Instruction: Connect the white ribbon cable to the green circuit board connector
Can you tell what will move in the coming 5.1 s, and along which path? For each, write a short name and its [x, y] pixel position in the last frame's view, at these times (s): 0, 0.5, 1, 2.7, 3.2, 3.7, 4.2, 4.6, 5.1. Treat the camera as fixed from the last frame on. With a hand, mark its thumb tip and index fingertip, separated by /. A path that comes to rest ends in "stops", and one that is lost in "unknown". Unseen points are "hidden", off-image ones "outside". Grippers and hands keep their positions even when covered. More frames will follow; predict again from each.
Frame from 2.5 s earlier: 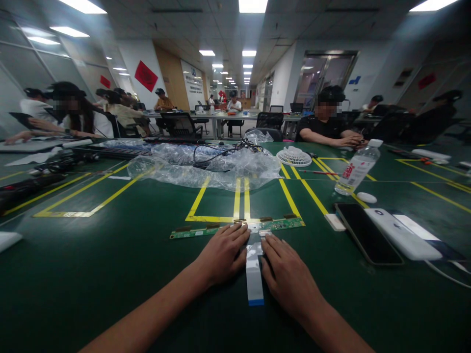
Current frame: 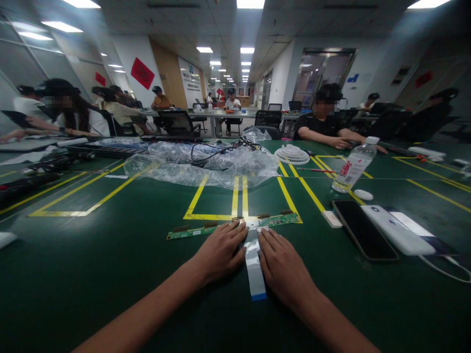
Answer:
long green circuit board: [233, 227] [232, 227] [233, 225] [232, 227] [233, 226] [232, 226] [231, 228] [231, 227] [158, 238]
white ribbon cable with blue tip: [254, 264] [257, 264] [256, 265] [255, 267] [255, 267] [255, 267] [255, 267] [252, 269] [202, 245]
left hand: [246, 249]/[252, 229] [245, 250]/[252, 228] [244, 248]/[251, 229] [244, 248]/[251, 229] [244, 247]/[251, 229] [243, 248]/[251, 229] [243, 246]/[248, 231] [247, 251]/[254, 230] [193, 236]/[191, 221]
right hand: [260, 252]/[256, 234] [264, 253]/[256, 233] [269, 242]/[261, 233] unknown

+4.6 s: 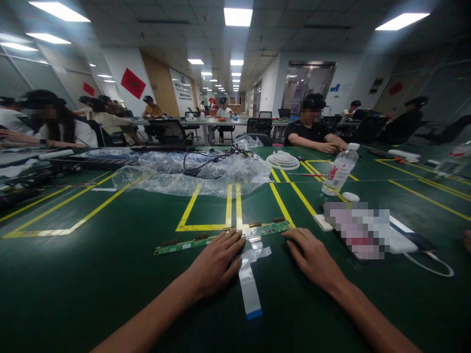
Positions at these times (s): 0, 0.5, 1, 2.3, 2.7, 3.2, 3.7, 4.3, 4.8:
long green circuit board: [224, 238] [149, 254] [114, 266] [116, 258] [117, 258] [202, 245] [209, 244] stops
white ribbon cable with blue tip: [247, 279] [196, 258] [174, 247] [222, 281] [231, 281] [226, 296] [219, 292] [219, 290] [225, 292]
left hand: [242, 260]/[248, 238] [187, 249]/[184, 233] [165, 244]/[151, 232] [217, 257]/[224, 238] [161, 238]/[147, 230] [227, 263]/[226, 235] [231, 269]/[236, 241] [229, 274]/[237, 243] [228, 276]/[237, 243]
right hand: [290, 241]/[281, 237] [247, 262]/[237, 257] [252, 258]/[243, 255] [242, 275]/[233, 255] [247, 274]/[238, 254] [241, 280]/[231, 261] [236, 285]/[227, 262] [237, 285]/[228, 259] [242, 281]/[229, 261]

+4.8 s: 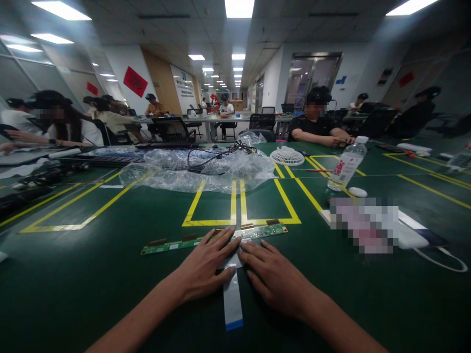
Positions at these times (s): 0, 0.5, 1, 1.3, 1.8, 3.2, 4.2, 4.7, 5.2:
long green circuit board: [216, 239] [202, 243] [103, 261] [99, 261] [106, 256] [170, 250] [222, 238] stops
white ribbon cable with blue tip: [232, 284] [230, 279] [146, 263] [149, 260] [200, 271] [239, 279] [243, 282] stops
left hand: [235, 269]/[243, 237] [229, 261]/[232, 235] [134, 265]/[129, 246] [140, 266]/[132, 243] [199, 259]/[208, 238] [208, 255]/[203, 232] [244, 268]/[248, 237] stops
right hand: [248, 275]/[235, 255] [251, 266]/[239, 249] [254, 264]/[243, 249] [255, 262]/[243, 249] [253, 265]/[242, 252] [249, 270]/[243, 246] [249, 270]/[243, 245] [253, 268]/[243, 245] [255, 264]/[243, 248]

